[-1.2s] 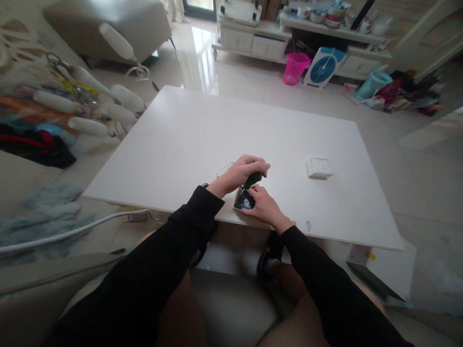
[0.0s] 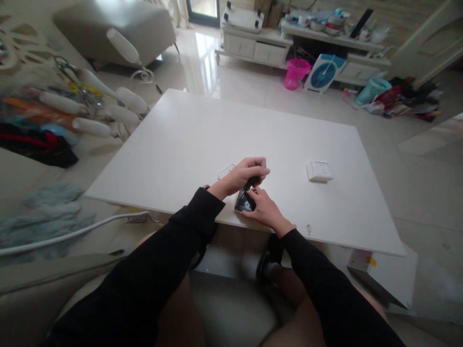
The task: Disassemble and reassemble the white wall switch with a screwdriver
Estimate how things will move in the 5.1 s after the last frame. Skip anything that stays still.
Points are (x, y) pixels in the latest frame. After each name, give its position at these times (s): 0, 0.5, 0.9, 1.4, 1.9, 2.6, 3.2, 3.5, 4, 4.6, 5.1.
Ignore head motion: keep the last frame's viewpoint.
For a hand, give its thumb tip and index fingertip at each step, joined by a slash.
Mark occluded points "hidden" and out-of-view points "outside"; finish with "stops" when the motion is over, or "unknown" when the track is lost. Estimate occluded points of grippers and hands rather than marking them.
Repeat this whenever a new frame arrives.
left hand: (274, 169)/(259, 175) (275, 158)/(271, 174) (277, 166)/(261, 175) (270, 150)/(265, 172) (269, 167)/(264, 175) (270, 166)/(262, 177) (271, 184)/(264, 185) (270, 178)/(262, 178) (270, 170)/(259, 181) (268, 165)/(255, 186) (271, 170)/(258, 185)

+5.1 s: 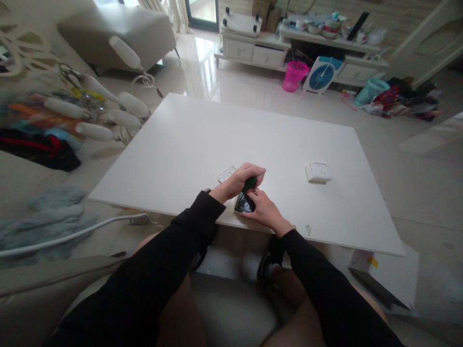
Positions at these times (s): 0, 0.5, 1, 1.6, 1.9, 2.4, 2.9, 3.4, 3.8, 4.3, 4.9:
left hand: (268, 172)/(256, 187) (268, 175)/(257, 185) (265, 163)/(258, 177) (267, 175)/(256, 185) (268, 172)/(260, 186) (269, 170)/(258, 188) (269, 176)/(257, 192) (271, 175)/(258, 192) (271, 176)/(258, 192) (270, 176)/(258, 193) (263, 171)/(254, 187)

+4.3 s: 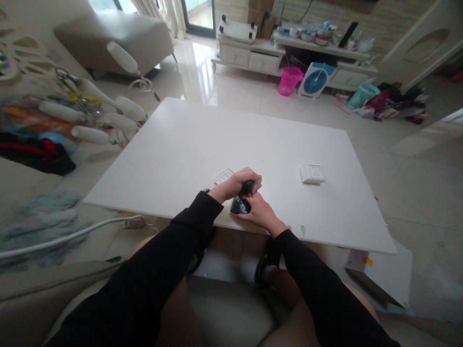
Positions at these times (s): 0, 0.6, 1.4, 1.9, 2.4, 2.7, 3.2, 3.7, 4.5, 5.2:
green-handled screwdriver: (246, 188) (243, 183) (231, 173) (236, 176) (264, 177) (268, 180) (270, 185) stops
white switch rocker button: hidden hidden hidden hidden (229, 182) (229, 182) (229, 182) (230, 179) (259, 176) (252, 198)
left hand: (264, 177)/(253, 193) (257, 173)/(248, 188) (244, 155)/(235, 176) (236, 149)/(236, 170) (234, 174)/(237, 170) (220, 190)/(226, 184) (220, 187)/(225, 188) (230, 178)/(231, 181) (256, 177)/(249, 177) (234, 212)/(242, 195)
right hand: (237, 214)/(241, 200) (237, 214)/(238, 195) (236, 216)/(237, 192) (244, 191)/(243, 187) (268, 186)/(265, 184) (277, 190)/(271, 186) (278, 191)/(273, 189) (277, 193)/(273, 191) (257, 181)/(267, 172) (253, 206)/(251, 192)

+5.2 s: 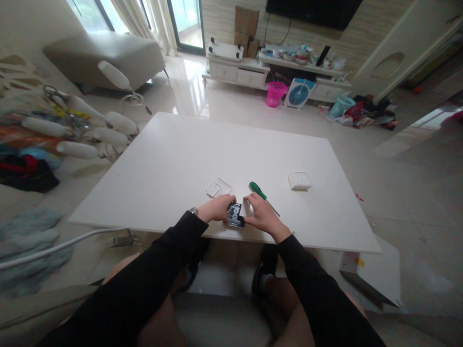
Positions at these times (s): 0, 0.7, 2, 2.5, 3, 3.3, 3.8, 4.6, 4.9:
white switch rocker button: (213, 190) (213, 190) (213, 190) (213, 190) (213, 190) (213, 190) (213, 190) (223, 192) (227, 192)
left hand: (227, 223)/(234, 205) (226, 227)/(234, 207) (226, 229)/(235, 208) (227, 229)/(235, 208) (236, 225)/(236, 207) (237, 224)/(237, 208) (236, 227)/(236, 207) (213, 196)/(215, 198) (216, 193)/(217, 195)
right hand: (245, 215)/(242, 202) (241, 223)/(237, 210) (242, 224)/(239, 212) (241, 226)/(239, 211) (241, 226)/(239, 211) (241, 227)/(240, 212) (242, 226)/(239, 210) (243, 215)/(245, 204) (246, 210)/(248, 202)

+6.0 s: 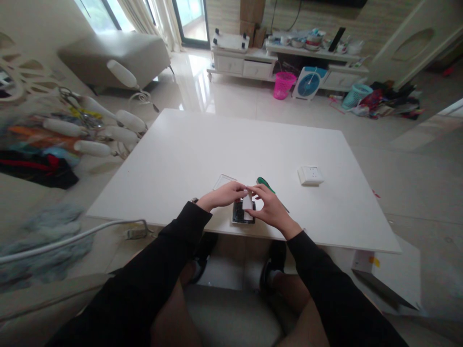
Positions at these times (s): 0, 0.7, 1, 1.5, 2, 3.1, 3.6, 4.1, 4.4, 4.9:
white switch rocker button: (247, 200) (240, 209) stops
left hand: (249, 194)/(251, 198) (231, 203)/(239, 200) (234, 206)/(239, 200) (238, 210)/(238, 204) (237, 209)/(237, 203) (237, 213)/(237, 203) (238, 213)/(239, 200) (237, 206)/(239, 202) (228, 195)/(229, 186) (231, 192)/(229, 190)
right hand: (247, 208)/(244, 190) (238, 221)/(238, 206) (239, 221)/(238, 205) (238, 221)/(239, 206) (237, 220)/(239, 205) (240, 219)/(240, 207) (241, 219)/(240, 204) (241, 219)/(239, 208) (249, 221)/(248, 209) (249, 212)/(249, 201)

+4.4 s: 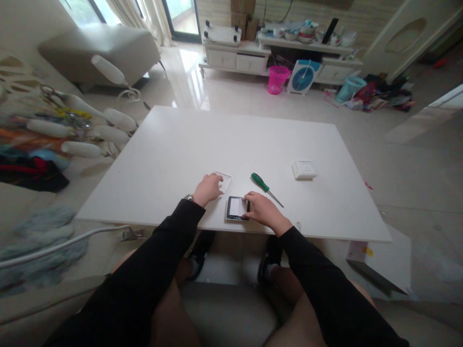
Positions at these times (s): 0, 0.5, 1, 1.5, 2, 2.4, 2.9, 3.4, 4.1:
white square switch frame: (222, 181) (222, 181) (246, 178) (240, 180) (237, 188) (238, 200) (237, 208) stops
left hand: (223, 192)/(223, 183) (225, 189)/(223, 188) (235, 172)/(240, 182) (229, 165)/(231, 180) (232, 181)/(234, 180) (237, 190)/(239, 188) (229, 223)/(238, 201) stops
right hand: (243, 217)/(242, 205) (244, 208)/(243, 197) (241, 192)/(250, 170) (244, 192)/(247, 182) (246, 195)/(245, 194) (242, 213)/(237, 187) (243, 220)/(237, 198) (245, 220)/(242, 205) (244, 221)/(243, 207)

